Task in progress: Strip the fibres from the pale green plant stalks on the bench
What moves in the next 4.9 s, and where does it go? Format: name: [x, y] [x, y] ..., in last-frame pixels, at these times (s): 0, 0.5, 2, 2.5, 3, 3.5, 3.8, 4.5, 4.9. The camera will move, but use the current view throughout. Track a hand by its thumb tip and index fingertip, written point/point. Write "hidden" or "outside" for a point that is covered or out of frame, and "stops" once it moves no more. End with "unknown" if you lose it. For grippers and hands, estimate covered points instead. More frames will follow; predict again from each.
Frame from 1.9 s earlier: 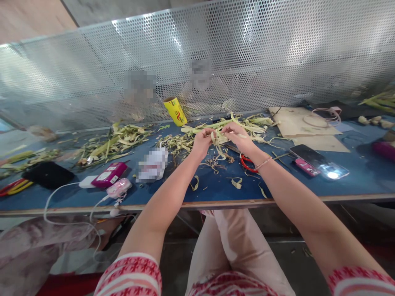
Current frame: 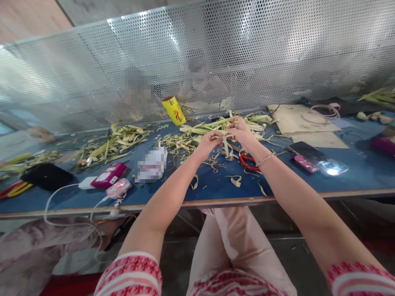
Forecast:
pale green fibrous stalk strip: [225, 138] [216, 138] [217, 135] [218, 136] [217, 134] [214, 136] [219, 138] [225, 129] [220, 135]
left hand: [226, 139]/[222, 137] [221, 132]/[215, 135] [218, 130]/[218, 136] [216, 135]/[217, 130] [224, 136]/[221, 123] [225, 139]/[217, 119] [226, 147]/[222, 119] [226, 136]/[219, 121] [227, 141]/[222, 124]
right hand: [226, 130]/[229, 122] [224, 140]/[220, 137] [219, 131]/[214, 132] [224, 137]/[219, 136] [222, 139]/[222, 144] [227, 140]/[218, 128] [218, 142]/[220, 142] [231, 131]/[225, 125] [224, 135]/[221, 139]

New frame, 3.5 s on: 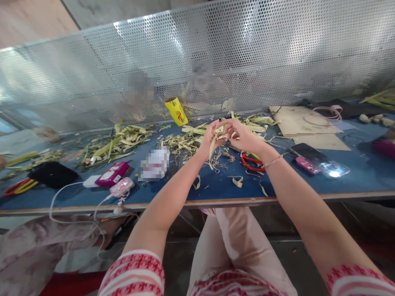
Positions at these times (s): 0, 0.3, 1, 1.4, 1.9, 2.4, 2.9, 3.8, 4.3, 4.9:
pale green fibrous stalk strip: [217, 136] [221, 138] [227, 130] [222, 136] [220, 137] [216, 138] [216, 138] [224, 131] [227, 138] [220, 137]
left hand: [227, 140]/[220, 120] [228, 148]/[225, 120] [228, 137]/[221, 122] [229, 142]/[224, 125] [225, 132]/[223, 130] [215, 127]/[218, 127] [216, 127]/[219, 128] [219, 127]/[224, 132] [230, 137]/[229, 141] [222, 131]/[220, 135]
right hand: [229, 140]/[220, 129] [220, 143]/[222, 142] [233, 132]/[227, 126] [226, 136]/[223, 139] [222, 134]/[218, 135] [222, 141]/[215, 140] [222, 142]/[215, 140] [226, 122]/[221, 132] [221, 130]/[224, 136] [224, 131]/[226, 138]

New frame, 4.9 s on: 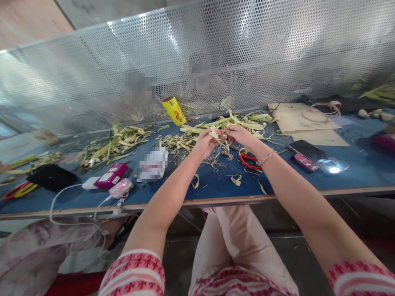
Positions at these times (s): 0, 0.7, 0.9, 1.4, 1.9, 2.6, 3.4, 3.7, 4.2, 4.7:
pale green fibrous stalk strip: [218, 136] [217, 142] [219, 138] [222, 137] [226, 139] [224, 138] [223, 139] [219, 137] stops
left hand: [220, 129]/[218, 134] [220, 138]/[218, 139] [222, 141]/[222, 140] [222, 144]/[223, 139] [227, 147]/[230, 143] [230, 136]/[228, 141] [227, 140]/[226, 139] [222, 136]/[220, 136] [226, 136]/[222, 139] [218, 126]/[220, 136]
right hand: [222, 130]/[224, 137] [227, 140]/[218, 142] [227, 139]/[215, 129] [229, 129]/[224, 127] [230, 139]/[220, 132] [224, 137]/[222, 131] [224, 135]/[224, 134] [225, 133]/[228, 136] [226, 120]/[225, 135] [221, 128]/[223, 132]

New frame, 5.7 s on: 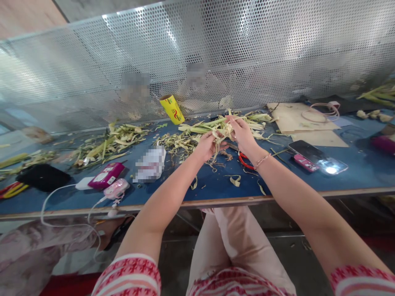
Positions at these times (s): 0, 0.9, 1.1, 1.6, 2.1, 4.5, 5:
left hand: [222, 132]/[219, 135] [221, 137]/[222, 139] stops
right hand: [230, 117]/[225, 118] [223, 133]/[224, 137] [223, 133]/[224, 135] [222, 135]/[225, 136] [223, 134]/[225, 135] [231, 115]/[226, 123] [224, 118]/[221, 127]

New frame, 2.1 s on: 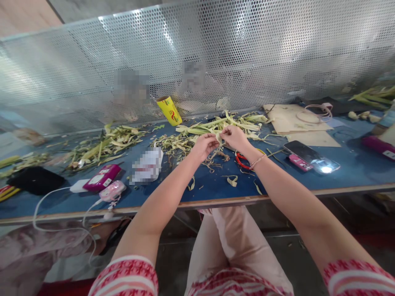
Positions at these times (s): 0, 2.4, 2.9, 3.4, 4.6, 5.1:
right hand: [220, 135]/[222, 136] [227, 116]/[222, 124] [221, 119]/[217, 129] [223, 118]/[218, 128] [229, 115]/[225, 124] [226, 115]/[223, 125]

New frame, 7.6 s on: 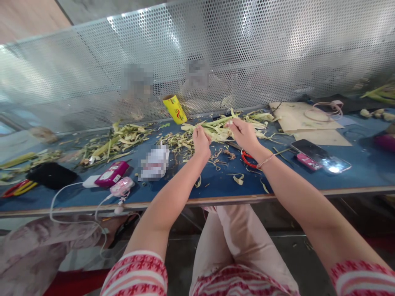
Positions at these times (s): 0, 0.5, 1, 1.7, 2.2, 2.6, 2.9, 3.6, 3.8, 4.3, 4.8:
pale green fibrous stalk strip: [218, 132] [219, 132] [224, 131] [225, 130] [216, 134] [217, 137] [218, 134] [229, 129] [230, 129] [231, 130] [228, 133]
left hand: [197, 122]/[203, 132] [203, 119]/[206, 133] [210, 121]/[208, 135] [206, 122]/[208, 136] [202, 120]/[208, 136] [204, 121]/[210, 135] [205, 120]/[211, 133] [213, 123]/[207, 118] [229, 132]/[226, 128] [228, 136]/[229, 133] [226, 135]/[226, 135]
right hand: [230, 123]/[225, 128] [231, 122]/[228, 129] [235, 117]/[240, 128] [242, 110]/[242, 122] [218, 129]/[223, 135] [218, 133]/[221, 140] [222, 127]/[224, 132] [230, 121]/[234, 126] [230, 120]/[235, 125] [231, 120]/[235, 124] [227, 118]/[232, 127]

